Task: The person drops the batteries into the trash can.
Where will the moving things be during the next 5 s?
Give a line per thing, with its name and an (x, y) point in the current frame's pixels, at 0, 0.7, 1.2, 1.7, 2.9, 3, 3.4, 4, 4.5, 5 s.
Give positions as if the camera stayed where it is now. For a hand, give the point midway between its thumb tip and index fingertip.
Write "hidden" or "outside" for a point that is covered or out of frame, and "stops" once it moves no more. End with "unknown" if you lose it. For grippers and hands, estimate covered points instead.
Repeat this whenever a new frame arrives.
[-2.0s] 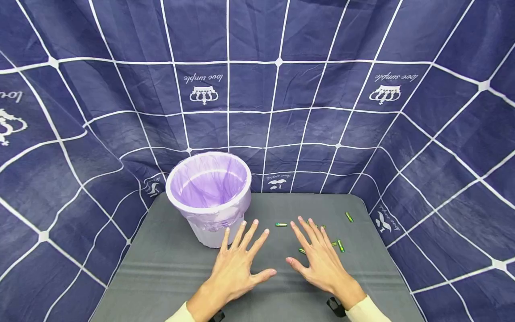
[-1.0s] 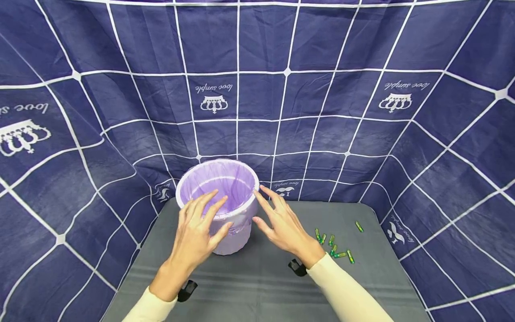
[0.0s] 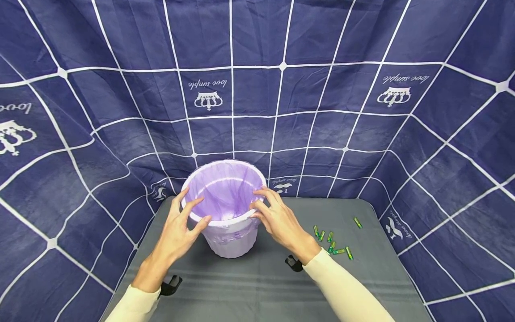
small trash can with purple liner: (226, 207) (245, 216) (246, 218) (249, 220) (250, 219) (250, 218) (249, 218) (250, 218) (248, 219) (248, 225)
green battery: (310, 261) (310, 261) (310, 261) (310, 261) (310, 260) (308, 260) (313, 263) (313, 265) (315, 259) (313, 237)
left hand: (201, 212) (220, 222) (219, 202) (223, 193) (220, 195) (221, 194) (220, 194) (216, 196) (206, 197) (205, 202)
right hand: (248, 216) (269, 230) (269, 233) (297, 230) (302, 263) (303, 265) (306, 270) (309, 272) (309, 264) (309, 241)

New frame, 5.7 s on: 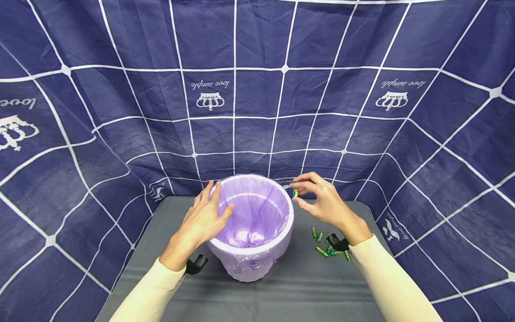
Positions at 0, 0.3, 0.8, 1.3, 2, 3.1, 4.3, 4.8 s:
green battery: (295, 192) (274, 185) (258, 187) (250, 238) stops
right hand: (290, 195) (269, 188) (251, 190) (259, 190) (295, 197) (340, 244) (343, 260) (346, 253)

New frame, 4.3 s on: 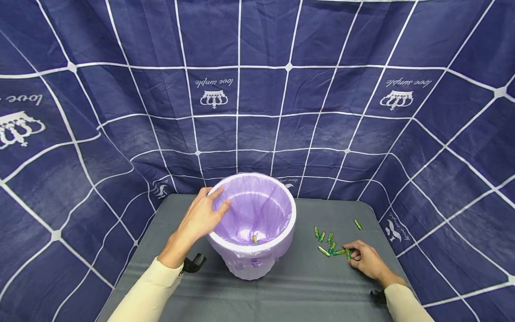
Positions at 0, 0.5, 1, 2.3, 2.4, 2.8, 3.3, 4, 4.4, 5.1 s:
green battery: (348, 254) (350, 249) (343, 234) (302, 189) (298, 186) (279, 176) (258, 172) (248, 197) (255, 232) (255, 232)
right hand: (345, 260) (348, 253) (342, 238) (299, 192) (294, 188) (274, 178) (252, 174) (241, 179) (249, 178) (274, 181)

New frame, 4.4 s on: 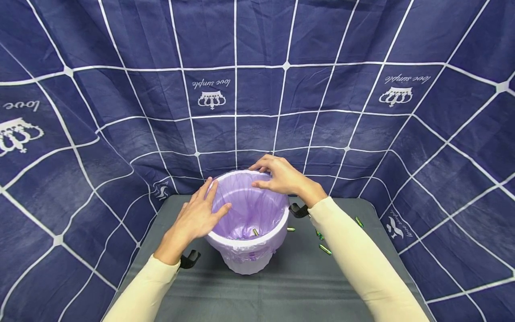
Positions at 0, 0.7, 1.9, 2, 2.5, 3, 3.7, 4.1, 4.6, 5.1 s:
green battery: (291, 229) (291, 229) (291, 229) (291, 229) (291, 229) (291, 230) (291, 228) (293, 224) (297, 213) (301, 204)
right hand: (248, 178) (274, 181) (296, 221) (295, 224) (290, 232) (289, 234) (293, 232) (295, 229) (299, 219) (303, 208)

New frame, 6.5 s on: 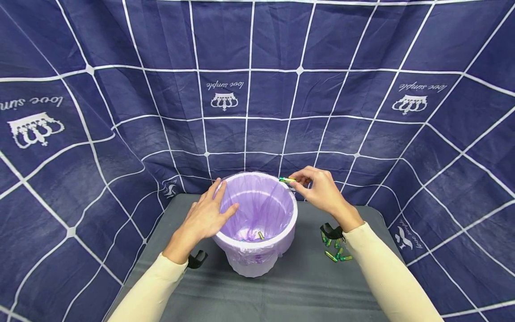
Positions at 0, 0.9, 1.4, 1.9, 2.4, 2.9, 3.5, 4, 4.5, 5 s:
green battery: (286, 180) (256, 178) (254, 238) hidden hidden hidden hidden hidden hidden hidden
right hand: (288, 183) (257, 180) (259, 185) (271, 184) (285, 189) (300, 200) (316, 220) (325, 240) (325, 254) (325, 260)

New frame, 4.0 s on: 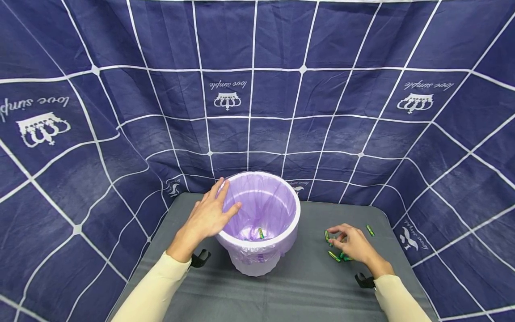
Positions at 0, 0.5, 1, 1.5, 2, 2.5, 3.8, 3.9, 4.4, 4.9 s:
green battery: (334, 256) (334, 256) (332, 254) (331, 255) (323, 255) (323, 254) (314, 226) (313, 223) (311, 203) (293, 187)
right hand: (327, 240) (328, 254) (327, 260) (326, 262) (320, 260) (319, 261) (312, 232) (311, 229) (308, 208) (290, 192)

